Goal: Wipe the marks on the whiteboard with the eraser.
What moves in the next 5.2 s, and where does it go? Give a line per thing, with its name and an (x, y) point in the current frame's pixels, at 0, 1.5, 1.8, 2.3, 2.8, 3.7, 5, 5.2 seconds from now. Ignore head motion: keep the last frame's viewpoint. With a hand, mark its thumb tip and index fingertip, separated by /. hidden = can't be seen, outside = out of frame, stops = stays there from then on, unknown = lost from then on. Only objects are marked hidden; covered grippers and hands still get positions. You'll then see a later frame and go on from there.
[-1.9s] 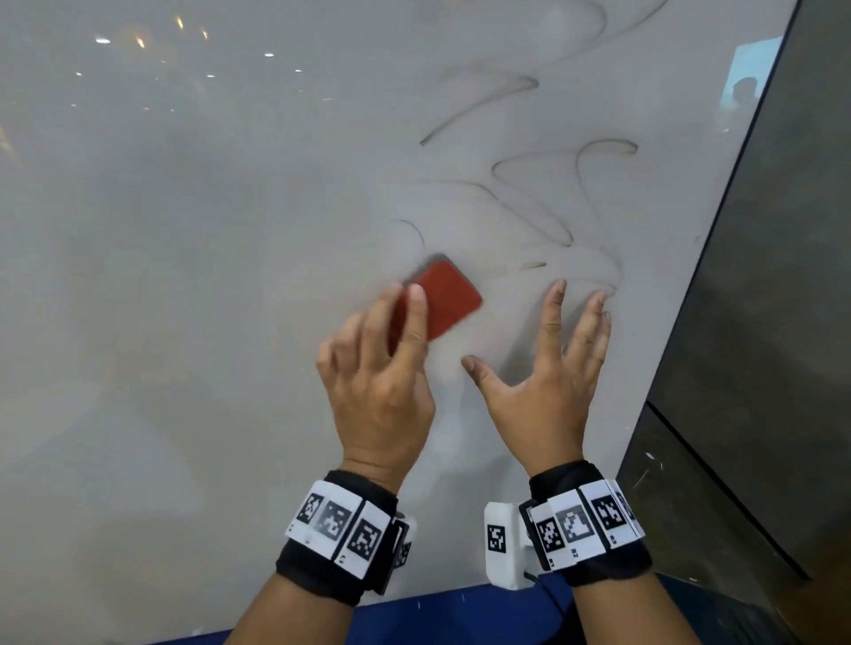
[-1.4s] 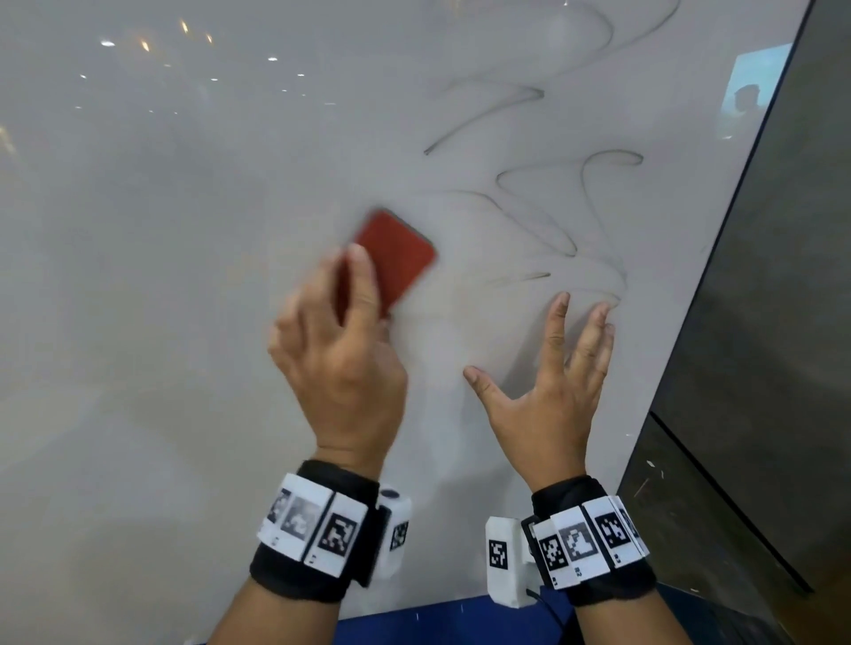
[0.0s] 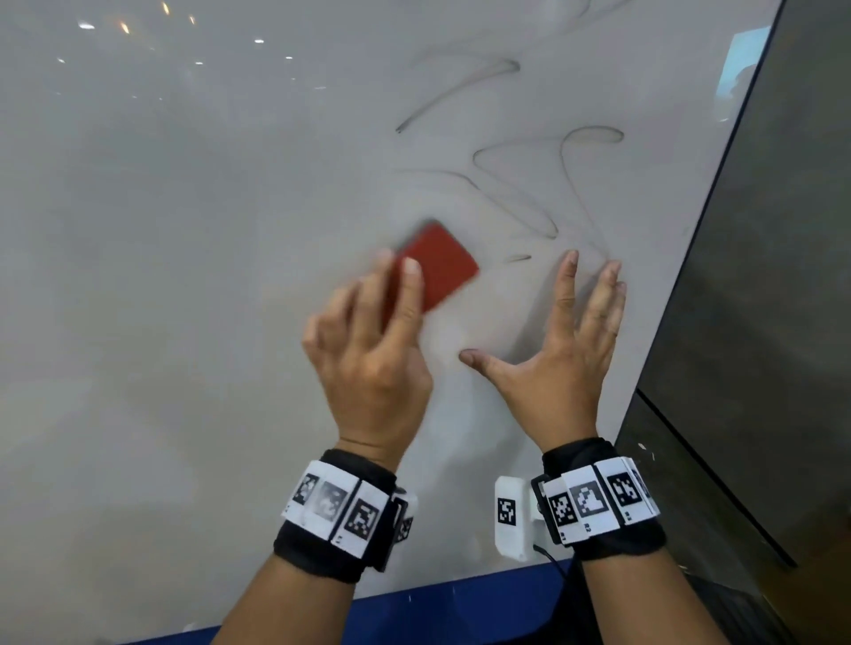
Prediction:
red whiteboard eraser: (425, 275) (530, 287) (556, 289) (586, 297) (564, 305) (501, 286) (458, 262) (431, 257)
left hand: (402, 315)/(402, 263) (439, 324)/(373, 231) (439, 322)/(370, 233) (441, 320)/(370, 234) (441, 320)/(368, 235) (441, 323)/(369, 237) (418, 306)/(345, 205) (425, 315)/(393, 210)
right hand: (459, 348)/(576, 257) (485, 314)/(556, 267) (511, 306)/(575, 263) (541, 309)/(610, 271) (517, 316)/(578, 275) (469, 306)/(514, 258) (429, 290)/(472, 234) (445, 290)/(457, 236)

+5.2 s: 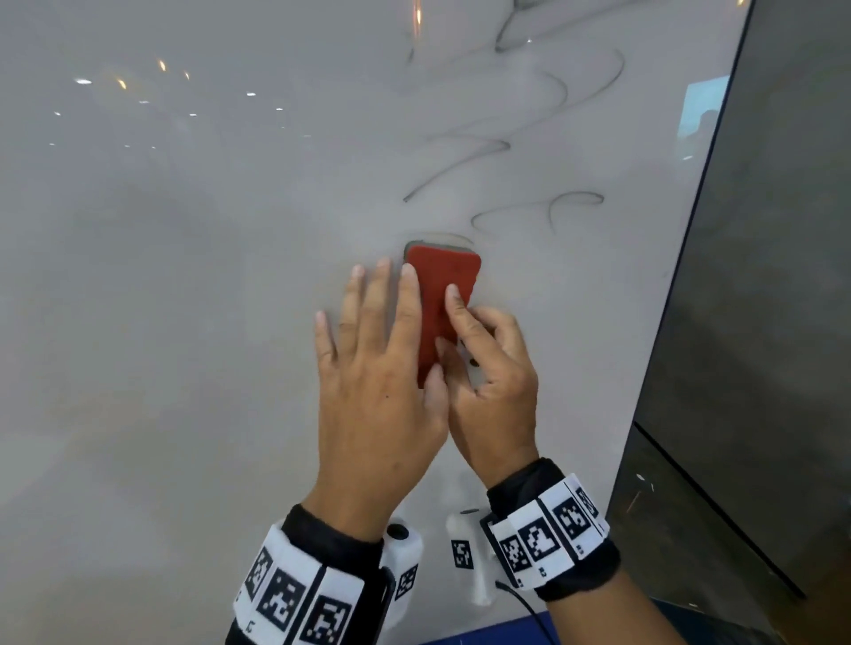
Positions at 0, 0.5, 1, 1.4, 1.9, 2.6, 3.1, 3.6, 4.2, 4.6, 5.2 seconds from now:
red whiteboard eraser: (436, 309) (406, 282) (363, 225) (408, 226) (407, 203) (498, 280) (517, 263) (568, 254) (555, 250) (552, 229) (449, 226)
left hand: (432, 363)/(402, 269) (404, 340)/(368, 278) (344, 310)/(331, 222) (376, 310)/(372, 223) (384, 296)/(373, 203) (448, 310)/(473, 235) (433, 303)/(355, 210) (432, 303)/(354, 212) (433, 304)/(356, 214) (425, 297)/(338, 180) (413, 292)/(336, 171)
right hand: (449, 338)/(459, 289) (498, 313)/(580, 240) (497, 315)/(581, 248) (497, 316)/(581, 250) (498, 322)/(582, 253) (485, 308)/(509, 253) (498, 295)/(550, 241) (530, 281)/(592, 245) (515, 273)/(578, 242) (499, 253)/(570, 198) (435, 264)/(457, 193)

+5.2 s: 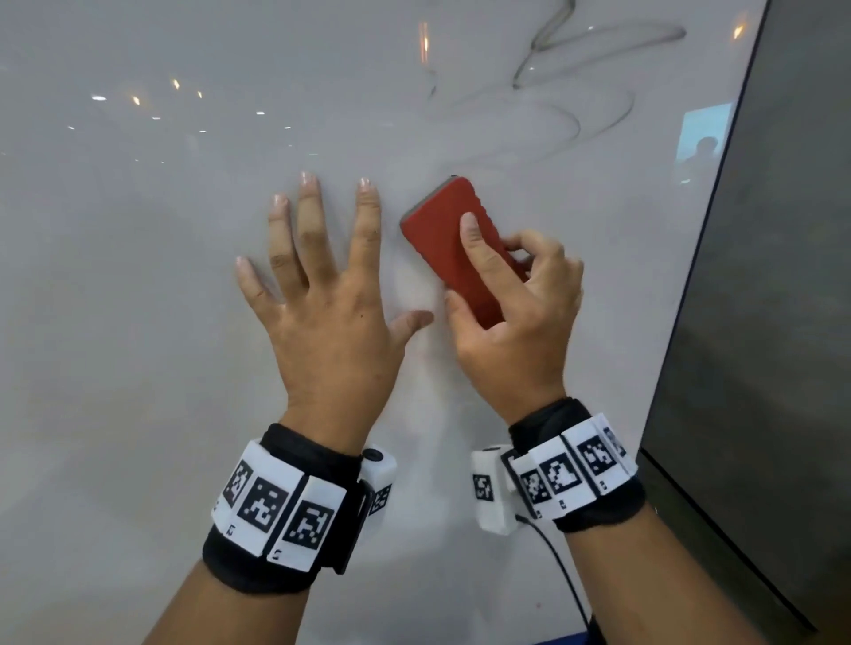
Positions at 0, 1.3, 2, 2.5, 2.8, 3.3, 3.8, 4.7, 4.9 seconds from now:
red whiteboard eraser: (464, 250) (449, 220) (421, 157) (432, 150) (434, 107) (554, 85) (606, 122) (582, 137) (606, 107)
left hand: (427, 313)/(357, 196) (422, 260)/(351, 89) (412, 261)/(325, 107) (450, 243)/(422, 122) (433, 205)/(420, 96) (515, 188)/(534, 84) (554, 211)/(590, 115) (538, 182)/(570, 47) (487, 161)/outside
right hand: (449, 287)/(473, 219) (450, 259)/(457, 185) (414, 215)/(430, 127) (499, 182)/(495, 130) (543, 187)/(662, 106) (538, 217)/(659, 119) (547, 232)/(667, 124) (583, 185)/(608, 107) (602, 165)/(637, 79)

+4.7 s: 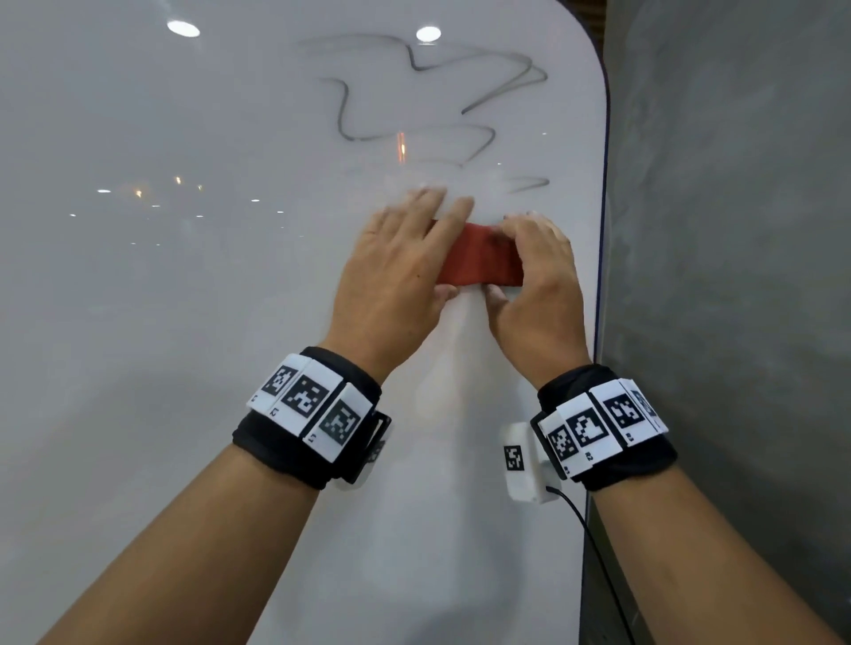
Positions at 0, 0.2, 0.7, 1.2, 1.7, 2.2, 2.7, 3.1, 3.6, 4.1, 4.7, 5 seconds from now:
red whiteboard eraser: (479, 255) (495, 233) (539, 204) (559, 208) (477, 189) (419, 188) (364, 186) (497, 158) (490, 155) (375, 150) (349, 138) (327, 129)
left hand: (450, 287)/(458, 198) (407, 274)/(348, 160) (392, 267)/(322, 175) (382, 266)/(312, 173) (373, 272)/(311, 174) (347, 282)/(284, 154) (327, 272)/(269, 141) (332, 259)/(266, 138) (341, 239)/(267, 119) (337, 238)/(261, 114) (340, 237)/(260, 113) (337, 222)/(231, 81)
right hand: (488, 288)/(495, 234) (500, 273)/(514, 215) (514, 236)/(545, 195) (527, 234)/(564, 202) (448, 216)/(482, 169) (396, 224)/(419, 173) (354, 234)/(362, 175) (475, 193)/(499, 152) (462, 186)/(488, 147) (356, 195)/(374, 136) (352, 184)/(356, 124) (326, 183)/(331, 118)

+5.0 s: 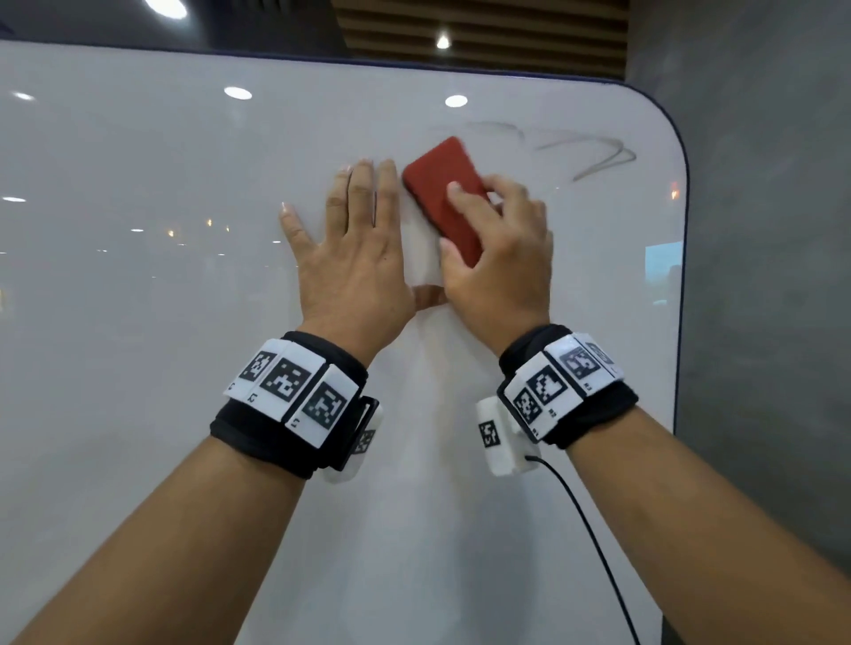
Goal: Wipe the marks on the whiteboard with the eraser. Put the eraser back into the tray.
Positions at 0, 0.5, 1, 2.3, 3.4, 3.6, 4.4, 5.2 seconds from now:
red whiteboard eraser: (452, 199) (424, 165) (496, 162) (526, 209) (319, 309) (252, 357) outside hidden
left hand: (453, 279)/(378, 159) (453, 279)/(366, 162) (451, 280)/(372, 167) (460, 278)/(392, 177) (282, 343)/(288, 264) (210, 400)/(211, 311) outside unknown
right hand: (445, 244)/(455, 190) (422, 208)/(427, 153) (498, 206)/(504, 152) (515, 248)/(527, 194) (325, 351)/(336, 270) (266, 399)/(276, 320) outside unknown

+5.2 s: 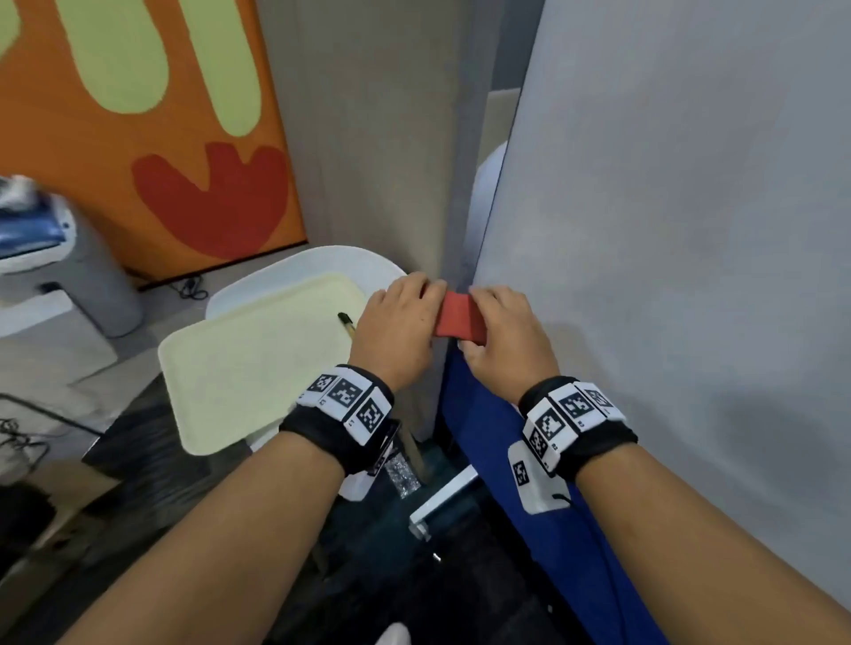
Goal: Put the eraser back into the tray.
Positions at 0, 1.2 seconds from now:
red whiteboard eraser: (457, 317) (312, 339)
left hand: (422, 332)/(438, 288) (289, 337)/(308, 320)
right hand: (462, 339)/(471, 291) (311, 362)/(326, 347)

